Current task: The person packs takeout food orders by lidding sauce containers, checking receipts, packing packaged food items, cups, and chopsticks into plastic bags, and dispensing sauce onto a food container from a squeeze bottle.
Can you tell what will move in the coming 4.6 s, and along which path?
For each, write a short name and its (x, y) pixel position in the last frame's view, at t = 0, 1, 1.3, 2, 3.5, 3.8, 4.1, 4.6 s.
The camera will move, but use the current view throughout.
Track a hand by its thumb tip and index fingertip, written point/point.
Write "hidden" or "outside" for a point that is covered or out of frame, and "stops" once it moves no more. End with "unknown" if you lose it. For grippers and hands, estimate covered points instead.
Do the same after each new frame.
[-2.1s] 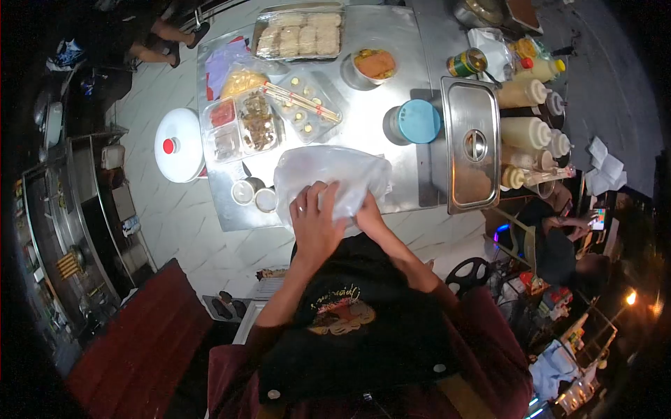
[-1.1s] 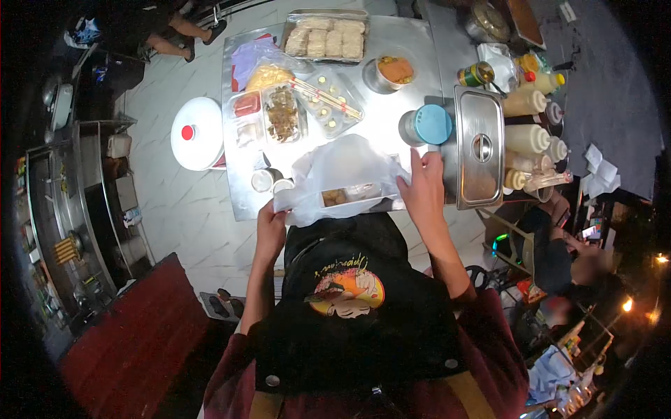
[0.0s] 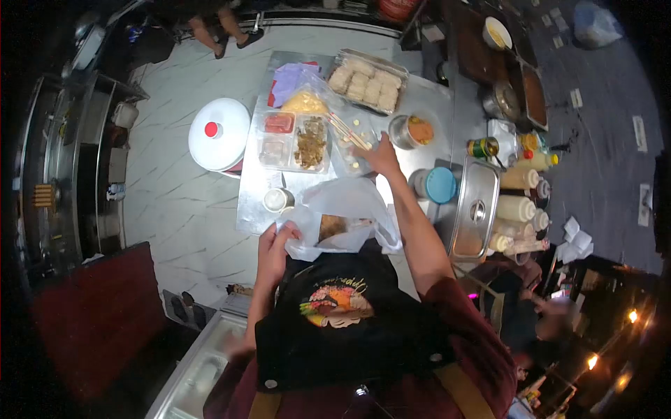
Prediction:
white plastic takeout bag: (341, 215) (317, 217) (289, 209) (339, 194) (322, 216) (281, 226) (297, 215) (295, 224)
clear food container with chopsticks on top: (353, 141) (353, 170) (331, 211) (343, 197) hidden hidden hidden hidden
small sauce cup with white lid: (276, 199) (276, 199) (276, 199) (276, 199) (276, 199) (276, 199) (271, 202) (322, 193)
left hand: (289, 226)/(297, 230) (296, 194)/(311, 199) (281, 178)/(296, 180) (364, 213)/(358, 213) (314, 249)/(315, 239) (310, 261)/(311, 252) (310, 258)/(309, 249) (286, 228)/(291, 231)
right hand: (355, 152)/(382, 135) (347, 189)/(350, 166) (326, 227)/(329, 205) (348, 215)/(343, 211) (352, 240)/(347, 228) (298, 208)/(297, 198) (268, 215)/(262, 190) (303, 210)/(312, 170)

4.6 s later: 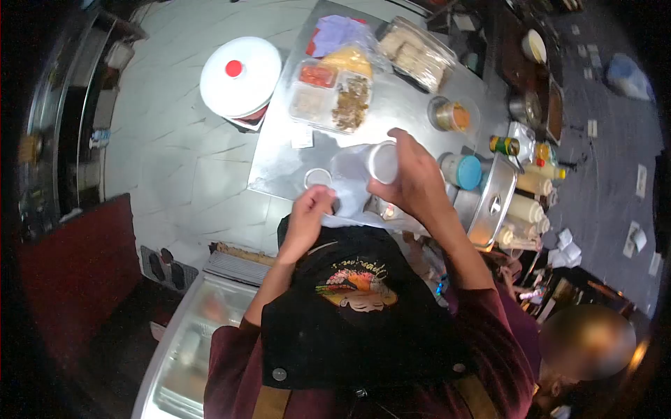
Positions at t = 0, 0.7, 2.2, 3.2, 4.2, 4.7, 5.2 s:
white plastic takeout bag: (356, 194) (374, 189) (498, 302) hidden hidden hidden hidden
small sauce cup with white lid: (384, 162) (412, 117) (522, 274) hidden hidden hidden hidden
small sauce cup with white lid: (318, 180) (307, 182) (490, 293) (544, 289) (545, 251) (540, 260) (539, 267)
left hand: (330, 194)/(333, 198) (314, 187)/(305, 180) (495, 302)/(494, 281) (545, 292)/(545, 282) (547, 253)/(545, 250) (543, 263)/(540, 261) (544, 267)/(541, 266)
right hand: (373, 180)/(391, 137) (411, 132)/(428, 111) outside (565, 303)/(564, 302) (544, 265)/(542, 264) (548, 271)/(547, 271) (543, 273)/(541, 275)

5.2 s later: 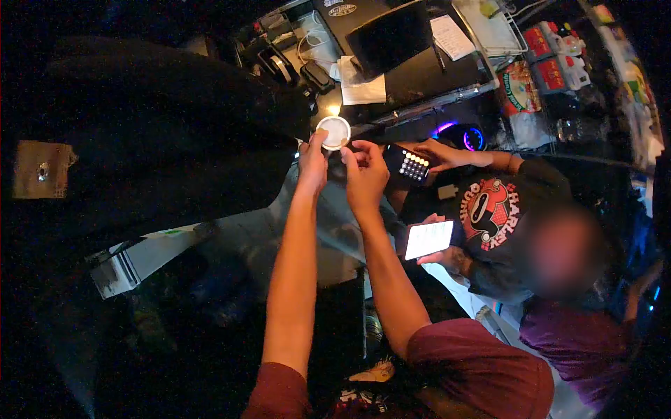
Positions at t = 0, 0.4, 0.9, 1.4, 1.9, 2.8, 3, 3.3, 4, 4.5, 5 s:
small sauce cup with white lid: (333, 133) (333, 127) (323, 124) (331, 129) (320, 124) (307, 123) (306, 120) (306, 121) (295, 115) (282, 113) (304, 143)
left hand: (321, 127)/(325, 131) (341, 123)/(337, 125) (328, 118)/(318, 117) (337, 126)/(321, 117) (332, 123)/(321, 116) (305, 117)/(299, 117) (306, 114)/(301, 117) (304, 114)/(293, 108) (292, 107)/(289, 106) (281, 105)/(273, 105) (296, 140)/(285, 134)
right hand: (345, 151)/(354, 146) (349, 143)/(353, 138) (335, 96)/(329, 88) (306, 94)/(300, 80) (317, 133)/(308, 115) (321, 150)/(328, 123) (322, 152)/(328, 129) (328, 142)/(329, 143) (314, 149)/(327, 131) (326, 152)/(326, 138) (329, 113)/(327, 115)

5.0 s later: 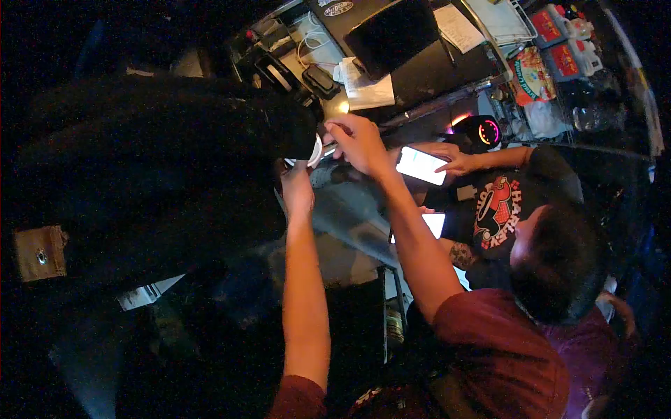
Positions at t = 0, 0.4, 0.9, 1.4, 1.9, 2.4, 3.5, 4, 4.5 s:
small sauce cup with white lid: (310, 152) (318, 163) (322, 168) (317, 167) (309, 185) (274, 355) outside outside outside
left hand: (302, 150)/(293, 143) (322, 156)/(307, 149) (323, 160)/(312, 157) (317, 155)/(309, 153) (310, 171)/(301, 170) (272, 337)/(262, 328) outside outside outside
right hand: (331, 126)/(330, 127) (300, 110)/(307, 117) (311, 111)/(315, 113) (309, 108)/(312, 111) (316, 114)/(315, 119) (345, 270)/(341, 266) outside outside outside

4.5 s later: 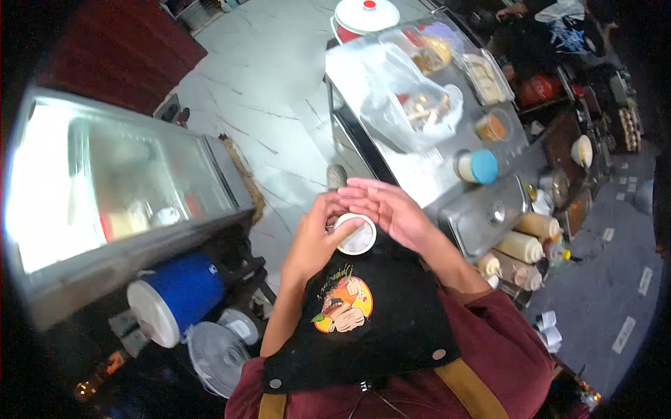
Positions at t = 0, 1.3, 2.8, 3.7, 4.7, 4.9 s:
white plastic takeout bag: (409, 100) (428, 73) (450, 47) (454, 47) (444, 74) (444, 68)
small sauce cup with white lid: (453, 96) (453, 96) (449, 74) (410, 83) stops
small sauce cup with white lid: (354, 234) (408, 85) hidden (392, 92) stops
left hand: (357, 220)/(347, 202) (401, 46)/(388, 54) (394, 62)/(411, 55) (394, 52)/(402, 39) outside outside
right hand: (372, 190)/(351, 184) (408, 78)/(415, 82) (435, 70)/(466, 70) (440, 132)/(449, 125) (429, 156)/(443, 157) (424, 158)/(449, 166)

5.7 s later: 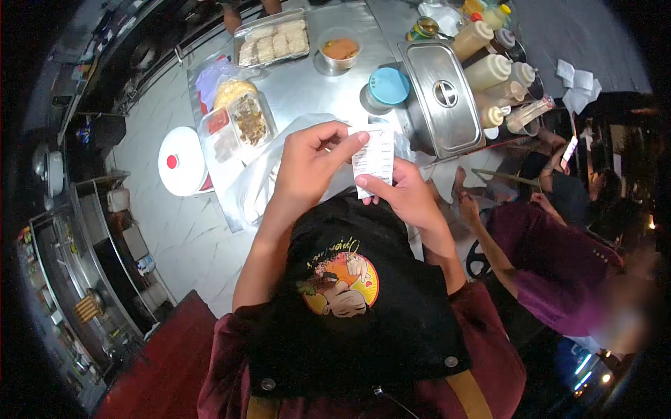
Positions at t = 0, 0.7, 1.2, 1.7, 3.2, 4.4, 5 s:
printed paper receipt: (372, 159) (359, 146) (349, 136) (348, 136) (334, 104) hidden (375, 94)
clear bag of yellow food: (234, 91) (234, 91) (234, 91) (234, 91) (238, 89) (267, 69) (365, 121)
left hand: (360, 136)/(360, 148) (235, 177)/(218, 172) (252, 213)/(242, 210) (239, 208)/(226, 195) (236, 75)/(205, 74) outside outside/(383, 57)
right hand: (360, 182)/(357, 174) (359, 151)/(351, 149) (345, 140)/(337, 138) (343, 140)/(337, 142) (339, 112)/(345, 109) (252, 89)/(273, 33) (360, 106)/(331, 119)

